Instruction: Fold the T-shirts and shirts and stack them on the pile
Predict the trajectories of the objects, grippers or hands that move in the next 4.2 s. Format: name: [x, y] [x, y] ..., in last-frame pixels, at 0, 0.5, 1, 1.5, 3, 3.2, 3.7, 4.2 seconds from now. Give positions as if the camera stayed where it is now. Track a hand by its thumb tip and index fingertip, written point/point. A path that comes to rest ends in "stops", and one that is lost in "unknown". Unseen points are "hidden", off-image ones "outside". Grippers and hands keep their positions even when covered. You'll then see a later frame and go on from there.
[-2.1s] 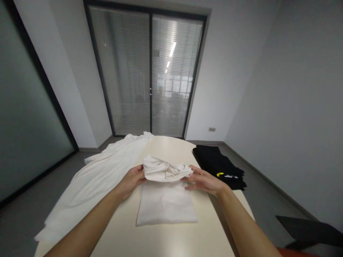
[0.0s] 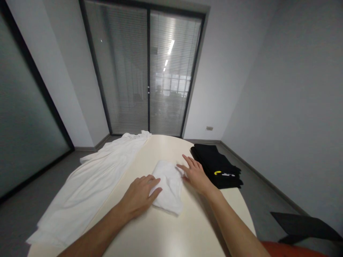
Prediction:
white T-shirt: [167, 187] [168, 188] [169, 189] [172, 186] [215, 156] [220, 153] [218, 156] [218, 156]
left hand: [160, 189]/[162, 182] [163, 200]/[164, 179] unknown
right hand: [184, 177]/[178, 166] [170, 183]/[169, 171] [176, 173]/[181, 178] [179, 165]/[179, 162] [209, 142]/[213, 140] [197, 152]/[203, 144] [189, 157]/[189, 153] [180, 177]/[178, 173]

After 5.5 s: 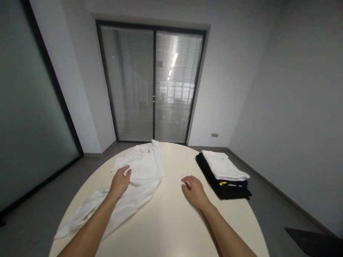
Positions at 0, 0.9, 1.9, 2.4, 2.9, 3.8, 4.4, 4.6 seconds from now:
white T-shirt: [128, 186] [140, 193] [148, 197] [158, 196] [155, 196] [151, 205] [148, 210] [147, 215]
left hand: [129, 169]/[129, 166] [159, 188]/[159, 181] [164, 192]/[166, 192] [153, 186]/[154, 177] [143, 187]/[145, 175] unknown
right hand: [185, 185]/[182, 182] [178, 185]/[178, 187] [170, 192]/[169, 173] [202, 169]/[195, 165] [197, 178]/[201, 163] [183, 181]/[186, 180] [182, 196]/[178, 177] [187, 203]/[181, 193]

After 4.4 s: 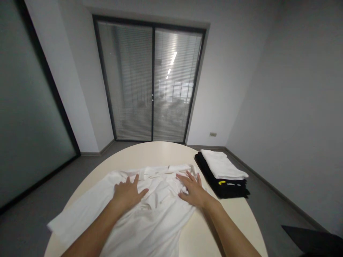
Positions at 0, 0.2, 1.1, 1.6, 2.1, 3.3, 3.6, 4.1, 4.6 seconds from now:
white T-shirt: [147, 211] [146, 215] [151, 210] [152, 196] [151, 188] [151, 185] [151, 184] [149, 185] [147, 196]
left hand: [146, 188]/[137, 175] [139, 186]/[128, 186] [134, 166]/[133, 165] [145, 178]/[141, 169] [138, 173]/[137, 164] [141, 187]/[134, 175] [138, 179]/[132, 167] [122, 178]/[123, 171] [132, 179]/[130, 170]
right hand: [182, 196]/[177, 177] [186, 203]/[180, 193] [189, 170]/[189, 170] [171, 182]/[172, 179] [173, 189]/[174, 177] [176, 196]/[174, 185] [174, 195]/[175, 180] [191, 185]/[188, 186] [178, 206]/[176, 193]

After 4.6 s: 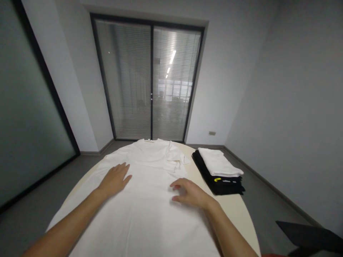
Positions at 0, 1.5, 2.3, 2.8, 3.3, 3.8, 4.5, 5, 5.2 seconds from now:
white T-shirt: [145, 193] [141, 194] [136, 190] [134, 190] stops
left hand: [130, 176]/[128, 168] [157, 185]/[156, 173] [151, 185]/[152, 172] [161, 180]/[157, 169] stops
right hand: [173, 201]/[173, 189] [185, 174]/[183, 170] [179, 155]/[180, 152] [173, 164]/[174, 159] [192, 160]/[192, 158] [191, 156]/[189, 151] [173, 160]/[173, 160] [183, 172]/[180, 166] [182, 167]/[180, 165]

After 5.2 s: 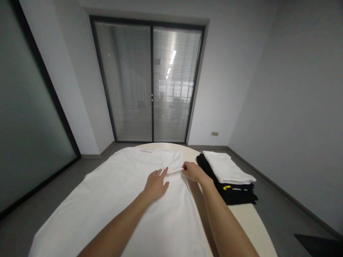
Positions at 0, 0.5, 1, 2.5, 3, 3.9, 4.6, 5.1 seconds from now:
white T-shirt: [133, 198] [134, 197] [132, 196] [132, 194] [133, 196] [143, 194] [142, 196] [141, 197]
left hand: [167, 181]/[167, 168] [167, 181]/[173, 174] [169, 180]/[173, 181] [168, 178]/[167, 172] [171, 181]/[166, 170] [164, 192]/[159, 179] unknown
right hand: [185, 173]/[183, 171] [185, 168]/[187, 170] [181, 162]/[182, 158] unknown

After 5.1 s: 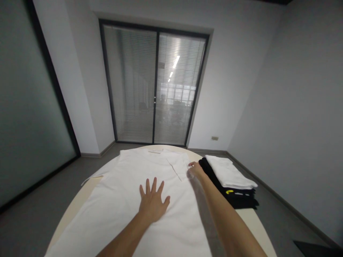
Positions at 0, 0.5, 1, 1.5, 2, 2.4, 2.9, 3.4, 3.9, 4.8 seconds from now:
white T-shirt: [145, 198] [143, 199] [142, 199] [147, 195] [149, 197] [150, 200] [149, 201] stops
right hand: [191, 171]/[190, 166] [183, 164]/[180, 159] [166, 181]/[166, 168] [171, 171]/[173, 165] [177, 178]/[174, 175] [197, 193]/[196, 188] [182, 187]/[181, 184] [185, 231]/[176, 203] outside/[171, 256] [182, 236]/[173, 229]

